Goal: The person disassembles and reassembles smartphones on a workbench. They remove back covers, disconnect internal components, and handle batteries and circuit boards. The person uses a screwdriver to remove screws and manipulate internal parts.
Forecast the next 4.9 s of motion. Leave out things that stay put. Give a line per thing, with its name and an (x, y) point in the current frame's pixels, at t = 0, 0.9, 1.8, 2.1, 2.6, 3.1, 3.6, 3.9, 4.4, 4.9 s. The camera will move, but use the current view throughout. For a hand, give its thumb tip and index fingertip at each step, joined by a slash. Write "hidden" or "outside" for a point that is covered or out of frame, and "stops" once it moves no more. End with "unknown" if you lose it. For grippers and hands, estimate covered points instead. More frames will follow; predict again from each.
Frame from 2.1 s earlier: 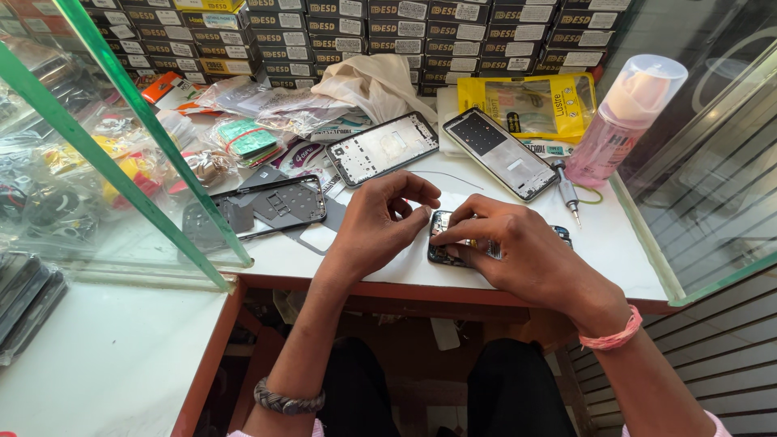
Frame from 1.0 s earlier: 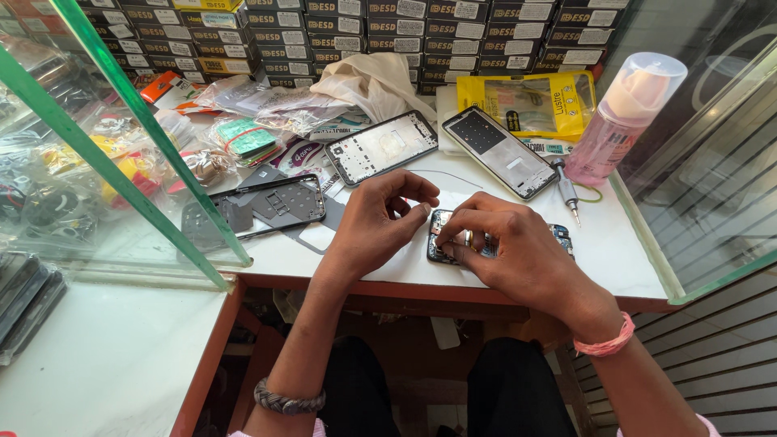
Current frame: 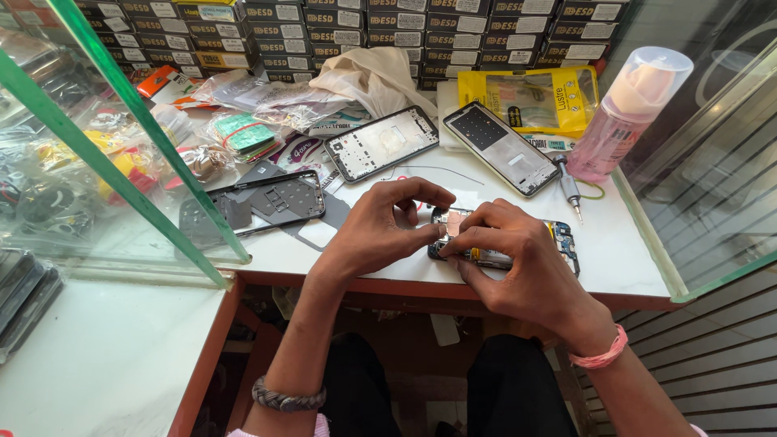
opened smartphone with exposed battery and circuit board: (503, 243) (501, 243) (501, 227) (491, 214) (476, 215) (477, 225) (473, 274) (477, 271) (470, 281) (478, 283)
left hand: (445, 234)/(452, 204) (438, 233)/(448, 206) (422, 179)/(416, 176) (429, 193)/(437, 178) (411, 192)/(418, 189) (418, 192)/(425, 185) (436, 208)/(446, 199) (437, 207)/(449, 197) (435, 211)/(434, 216) (441, 213)/(444, 214)
right hand: (459, 265)/(446, 251) (455, 275)/(447, 243) (499, 263)/(500, 173) (483, 251)/(506, 158) (469, 254)/(491, 151) (473, 213)/(483, 185) (453, 214)/(455, 221) (462, 207)/(464, 210) (445, 216)/(451, 217) (458, 215)/(460, 218)

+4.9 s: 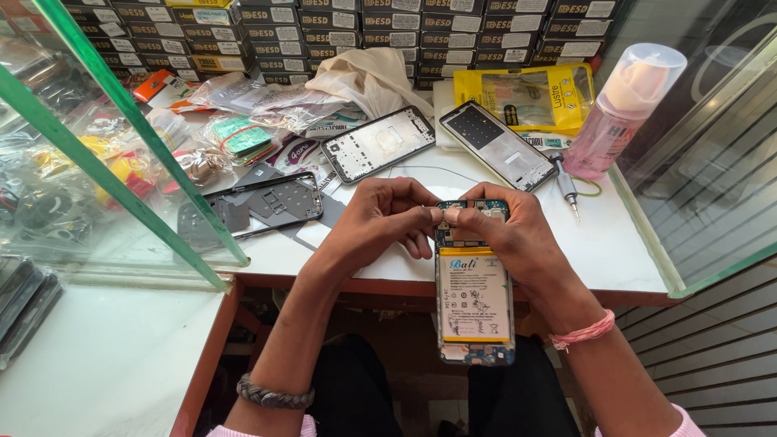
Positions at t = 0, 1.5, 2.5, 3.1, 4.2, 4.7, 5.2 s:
opened smartphone with exposed battery and circuit board: (472, 282) (472, 212) (489, 250) (486, 255) (485, 240) stops
left hand: (435, 213)/(439, 213) (407, 178)/(412, 188) (428, 207)/(425, 206) (417, 198)/(409, 195) (450, 232)/(449, 224) (455, 243)/(460, 236) (452, 249)/(454, 238)
right hand: (451, 214)/(455, 217) (443, 251)/(484, 176) (493, 296)/(478, 220) (494, 300)/(476, 225) (482, 280)/(484, 216) stops

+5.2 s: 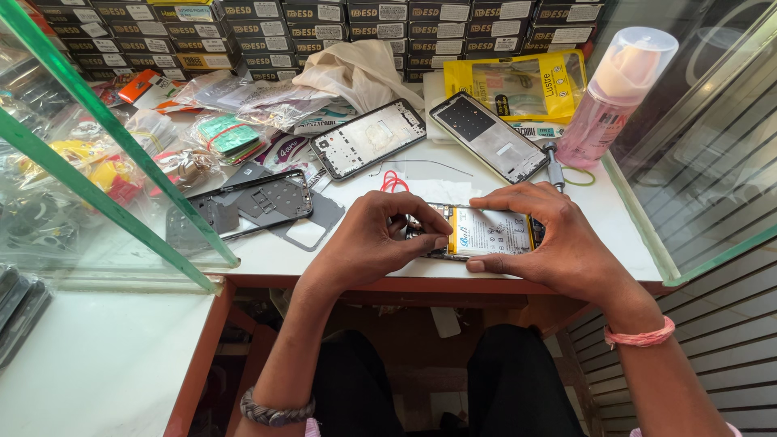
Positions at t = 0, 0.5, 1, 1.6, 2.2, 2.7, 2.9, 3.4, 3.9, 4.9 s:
left hand: (440, 243)/(443, 231) (433, 221)/(434, 212) (422, 207)/(425, 196) (440, 233)/(434, 217) (435, 228)/(438, 217) (438, 224)/(438, 216) (441, 225)/(436, 217) (441, 247)/(431, 235) (430, 233)/(434, 223) (428, 237)/(429, 234)
right hand: (474, 274)/(474, 206) (468, 267)/(469, 203) (446, 253)/(442, 239) (454, 219)/(462, 217) (448, 231)/(454, 225) (446, 231)/(450, 218) (450, 229)/(455, 223) (454, 243)/(458, 231) (455, 256)/(440, 241) (459, 265)/(442, 250)

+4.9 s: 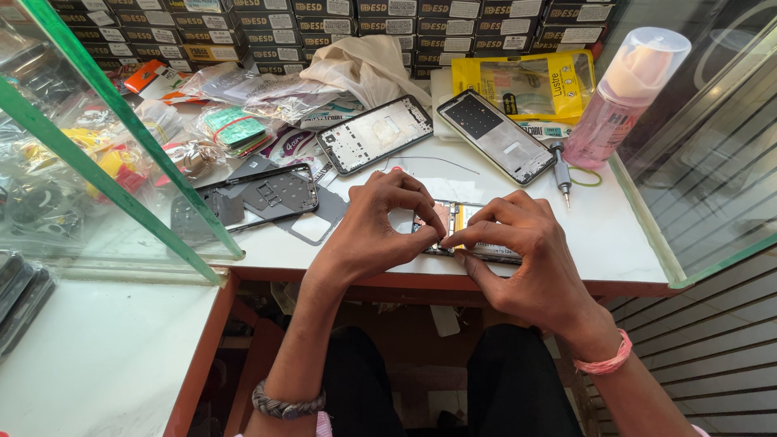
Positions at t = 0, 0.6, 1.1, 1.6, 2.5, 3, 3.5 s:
opened smartphone with exposed battery and circuit board: (482, 232) (482, 232) (482, 232) (482, 232) (490, 206) (501, 191) (489, 210)
red rubber band: (400, 182) (400, 182) (400, 182) (400, 182) (400, 182) (377, 182) (378, 198)
left hand: (435, 233)/(435, 230) (433, 231)/(426, 228) (419, 217)/(431, 212) (389, 182)/(412, 174) (357, 177)/(377, 142) (368, 181)/(366, 157) (283, 164)/(291, 142)
right hand: (465, 262)/(448, 247) (461, 264)/(446, 238) (467, 266)/(447, 246) (450, 263)/(438, 226) (465, 233)/(483, 164) (477, 214)/(504, 148) (462, 239)/(485, 166)

